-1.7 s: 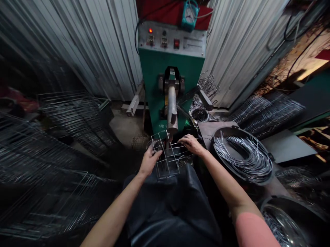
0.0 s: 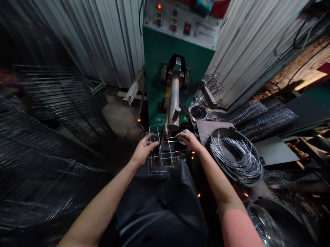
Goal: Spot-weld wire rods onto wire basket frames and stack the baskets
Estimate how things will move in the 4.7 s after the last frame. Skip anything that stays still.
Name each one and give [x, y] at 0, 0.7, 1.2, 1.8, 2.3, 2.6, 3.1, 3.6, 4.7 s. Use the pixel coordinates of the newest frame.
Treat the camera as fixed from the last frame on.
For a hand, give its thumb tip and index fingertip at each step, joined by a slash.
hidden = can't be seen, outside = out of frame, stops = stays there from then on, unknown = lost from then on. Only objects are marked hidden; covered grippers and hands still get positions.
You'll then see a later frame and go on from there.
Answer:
wire basket with arched handle: [161, 150] [162, 148] [161, 145] [161, 146] [162, 147] [161, 148] [159, 147] [136, 188] [156, 239]
left hand: [160, 142]/[157, 134] [160, 144]/[156, 137] [159, 141]/[154, 134] [159, 137]/[154, 131] [159, 137]/[155, 131] [159, 137]/[155, 131] [154, 143]/[152, 134] [97, 175]/[104, 164] [157, 160]/[159, 152]
right hand: [178, 137]/[174, 138] [175, 143]/[177, 144] [175, 139]/[178, 140] [175, 135]/[178, 137] [175, 134]/[178, 137] [175, 135]/[178, 137] [176, 144]/[177, 141] [211, 173]/[205, 156] [180, 157]/[179, 157]

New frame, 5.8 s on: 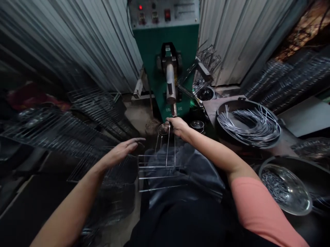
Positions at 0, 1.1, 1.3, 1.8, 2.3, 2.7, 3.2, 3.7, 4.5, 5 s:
wire basket with arched handle: [162, 168] [169, 164] [167, 164] [168, 164] [168, 166] [154, 173] [175, 183] [174, 176] [180, 170] [178, 170]
left hand: [139, 147]/[143, 140] [159, 182]/[152, 187] [157, 182]/[151, 188] [156, 187]/[151, 193] [159, 186]/[154, 192] [129, 150]/[127, 134] [163, 128]/[168, 124] [167, 127]/[169, 126] [167, 119]/[170, 119] [166, 119]/[168, 121]
right hand: [165, 119]/[168, 118] [187, 133]/[183, 145] [181, 143]/[179, 148] [187, 152]/[187, 162] [179, 136]/[178, 134] [159, 145]/[162, 145] [186, 125]/[186, 127] [180, 126]/[178, 125] [181, 118]/[177, 116] [180, 118]/[177, 118]

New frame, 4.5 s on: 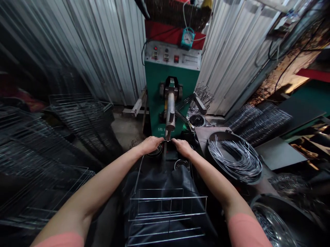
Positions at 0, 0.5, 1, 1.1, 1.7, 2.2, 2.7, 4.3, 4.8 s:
wire basket with arched handle: [168, 209] [165, 208] [165, 210] [166, 209] [165, 208] [162, 209] [160, 203] hidden hidden
right hand: [175, 144]/[171, 141] [174, 144]/[171, 142] [172, 143]/[171, 143] [172, 143]/[172, 143] [176, 141]/[175, 146] [175, 142]/[176, 147] [174, 142]/[175, 146] [259, 224]/[259, 219] [273, 228]/[272, 236]

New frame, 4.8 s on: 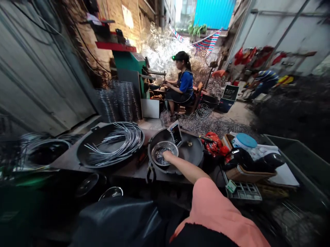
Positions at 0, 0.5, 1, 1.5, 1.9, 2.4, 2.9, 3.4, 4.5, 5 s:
short wire piece: hidden [145, 156] outside outside outside outside hidden hidden hidden hidden
right hand: [160, 149]/[162, 153] [139, 158]/[143, 160] outside outside outside outside outside outside outside [156, 155]/[158, 152]

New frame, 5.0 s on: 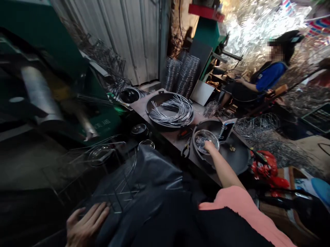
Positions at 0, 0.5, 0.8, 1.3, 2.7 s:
wire basket with arched handle: [93, 180] [52, 210] [75, 198] [79, 190] [72, 179]
short wire piece: hidden [197, 138] [121, 148] [106, 146] [89, 137]
left hand: [101, 212]/[106, 210] [43, 217]/[20, 234] [70, 202]/[51, 217] [71, 198]/[60, 211] [58, 180]/[49, 187]
right hand: [200, 141]/[201, 140] [197, 137]/[198, 139] [118, 149]/[125, 151] [103, 146]/[112, 150] [84, 135]/[93, 139]

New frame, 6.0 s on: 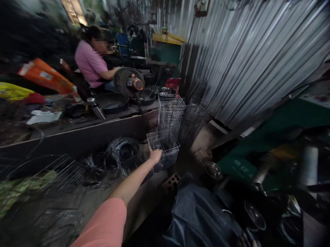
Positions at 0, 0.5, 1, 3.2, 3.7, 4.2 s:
rectangular wire basket frame: [164, 145] [186, 149] [246, 212] hidden [239, 203] [245, 211]
left hand: [162, 153]/[164, 154] [183, 142]/[182, 142] [245, 184]/[240, 172] unknown

